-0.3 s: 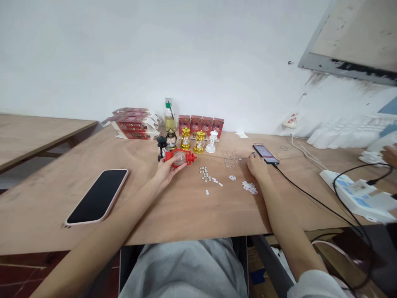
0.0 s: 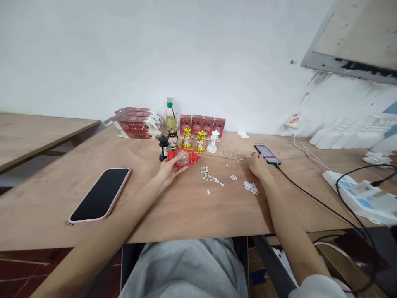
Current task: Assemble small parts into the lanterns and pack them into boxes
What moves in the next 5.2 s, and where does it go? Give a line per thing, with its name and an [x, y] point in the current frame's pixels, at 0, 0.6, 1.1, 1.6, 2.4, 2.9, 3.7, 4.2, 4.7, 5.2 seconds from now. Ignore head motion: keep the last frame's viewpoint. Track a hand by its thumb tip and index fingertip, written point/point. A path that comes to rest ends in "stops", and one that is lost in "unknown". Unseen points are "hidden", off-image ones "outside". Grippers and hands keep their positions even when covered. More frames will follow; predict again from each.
thin wire lantern handle: hidden hidden hidden hidden hidden hidden [248, 166] [250, 162] [253, 159] [256, 158]
right hand: [254, 163]/[251, 156] [251, 163]/[246, 159] [249, 164]/[243, 158] [248, 164]/[241, 158] [245, 166]/[238, 166] [240, 164]/[234, 161] [243, 173]/[249, 164] [248, 165]/[252, 169] [252, 152]/[255, 161] [258, 152]/[262, 159]

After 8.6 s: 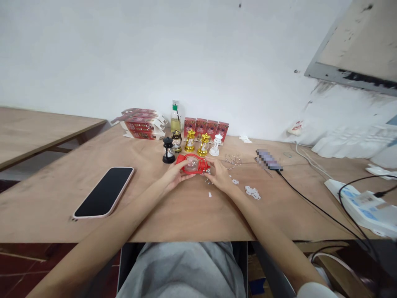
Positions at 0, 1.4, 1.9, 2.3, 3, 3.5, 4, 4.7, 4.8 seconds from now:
red lantern: [192, 164] [192, 163] [189, 161] [192, 162] [206, 173] [206, 175] [196, 165] [194, 164] [197, 167]
thin wire lantern handle: [205, 166] [207, 168] [207, 166] [210, 160] [222, 159] [221, 160] hidden hidden hidden
left hand: [192, 160]/[192, 158] [190, 156]/[192, 157] [185, 154]/[188, 155] [190, 156]/[190, 156] [206, 184]/[203, 172] [205, 185]/[203, 173] [198, 173]/[193, 161] [197, 167]/[189, 151] [187, 157]/[180, 145]
right hand: [205, 173]/[204, 160] [207, 174]/[206, 171] [210, 172]/[207, 164] [214, 161]/[216, 160] [222, 156]/[224, 152] [222, 157]/[219, 157] [214, 167]/[207, 165] [204, 172]/[201, 173] [203, 173]/[203, 175]

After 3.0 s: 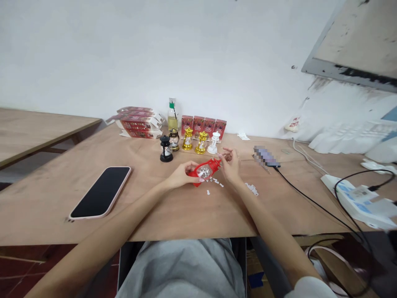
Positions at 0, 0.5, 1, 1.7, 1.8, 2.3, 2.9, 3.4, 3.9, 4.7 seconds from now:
red lantern: [203, 171] [203, 173] [193, 163] [191, 162] [193, 165] stops
red printed cardboard box: [136, 126] [136, 126] [136, 126] [136, 126] [136, 126] [134, 124] [122, 131] [159, 128] [182, 151] [179, 151]
left hand: [204, 182]/[201, 170] [203, 182]/[201, 171] [196, 171]/[191, 159] [195, 165]/[186, 150] [184, 156]/[177, 143] [153, 132]/[150, 117] [150, 132]/[137, 116] [174, 143]/[169, 128] [189, 166]/[187, 163] [189, 162]/[194, 162]
right hand: [219, 154]/[222, 150] [220, 154]/[217, 155] [212, 165]/[205, 163] [202, 170]/[199, 171] [201, 171]/[201, 173] [202, 172]/[206, 179] [203, 172]/[207, 180] [203, 174]/[197, 168] [208, 172]/[203, 164] [207, 170]/[203, 171]

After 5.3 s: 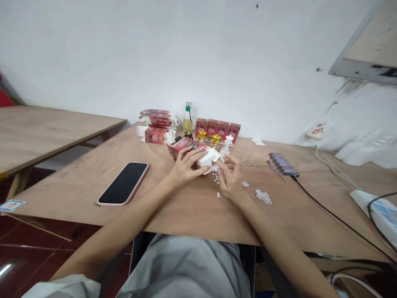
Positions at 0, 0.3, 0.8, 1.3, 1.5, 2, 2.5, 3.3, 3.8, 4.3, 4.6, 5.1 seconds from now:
red printed cardboard box: [195, 153] [195, 153] [192, 154] [192, 155] [192, 160] [192, 168] [191, 169] [193, 170] [193, 169] [194, 170] [201, 169] [222, 171]
left hand: [205, 168]/[209, 167] [207, 171]/[211, 168] [208, 171]/[212, 168] [208, 169]/[212, 166] [209, 173]/[212, 168] [212, 178]/[209, 164] [208, 174]/[209, 167] [206, 178]/[211, 170] [210, 179]/[211, 169] [211, 181]/[213, 171] [215, 202]/[217, 198] [217, 200]/[223, 185]
right hand: [220, 171]/[214, 160] [223, 169]/[218, 159] [223, 169]/[218, 159] [224, 168]/[224, 156] [224, 168]/[220, 158] [223, 163]/[219, 162] [219, 168]/[216, 166] [214, 173]/[216, 171] [212, 175]/[215, 170] [210, 178]/[216, 169] [229, 166]/[209, 158] [230, 162]/[228, 155]

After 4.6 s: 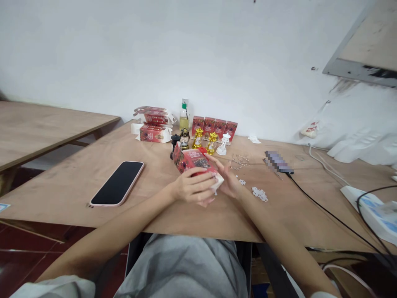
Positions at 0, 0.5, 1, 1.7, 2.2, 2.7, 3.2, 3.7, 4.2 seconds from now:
red lantern: [200, 156] [200, 156] [200, 161] [200, 160] [190, 141] [228, 134] [236, 138] [206, 136] [207, 143]
red printed cardboard box: [198, 167] [219, 169] [228, 161] [221, 166] [215, 170] [204, 181] [203, 183] [204, 175] [203, 177]
left hand: [212, 200]/[214, 197] [214, 198]/[220, 183] [203, 165]/[195, 149] [204, 169]/[197, 158] [196, 148]/[184, 139] [238, 150]/[227, 132] [246, 160]/[234, 134] [212, 151]/[203, 126] [214, 159]/[204, 132]
right hand: [227, 164]/[206, 156] [227, 160]/[225, 153] [241, 149]/[238, 147] unknown

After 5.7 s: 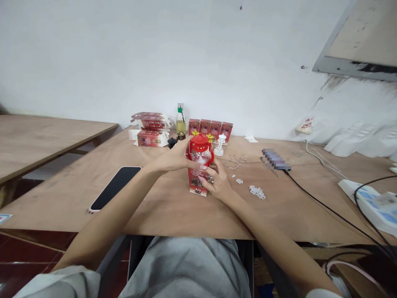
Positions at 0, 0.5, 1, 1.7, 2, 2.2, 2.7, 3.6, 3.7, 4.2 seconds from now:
left hand: [205, 167]/[207, 145] [210, 161]/[206, 144] [208, 162]/[202, 139] [206, 163]/[198, 145] [208, 163]/[207, 142] [208, 164]/[208, 145] [204, 156]/[203, 147] [203, 159]/[202, 145] [208, 169]/[212, 156] [210, 167]/[212, 165]
right hand: [201, 178]/[199, 168] [201, 178]/[201, 168] [201, 178]/[200, 169] [201, 178]/[199, 171] [201, 179]/[201, 172] [200, 180]/[202, 170] [200, 179]/[212, 162] [202, 179]/[201, 167] [202, 179]/[203, 166] [200, 180]/[214, 164]

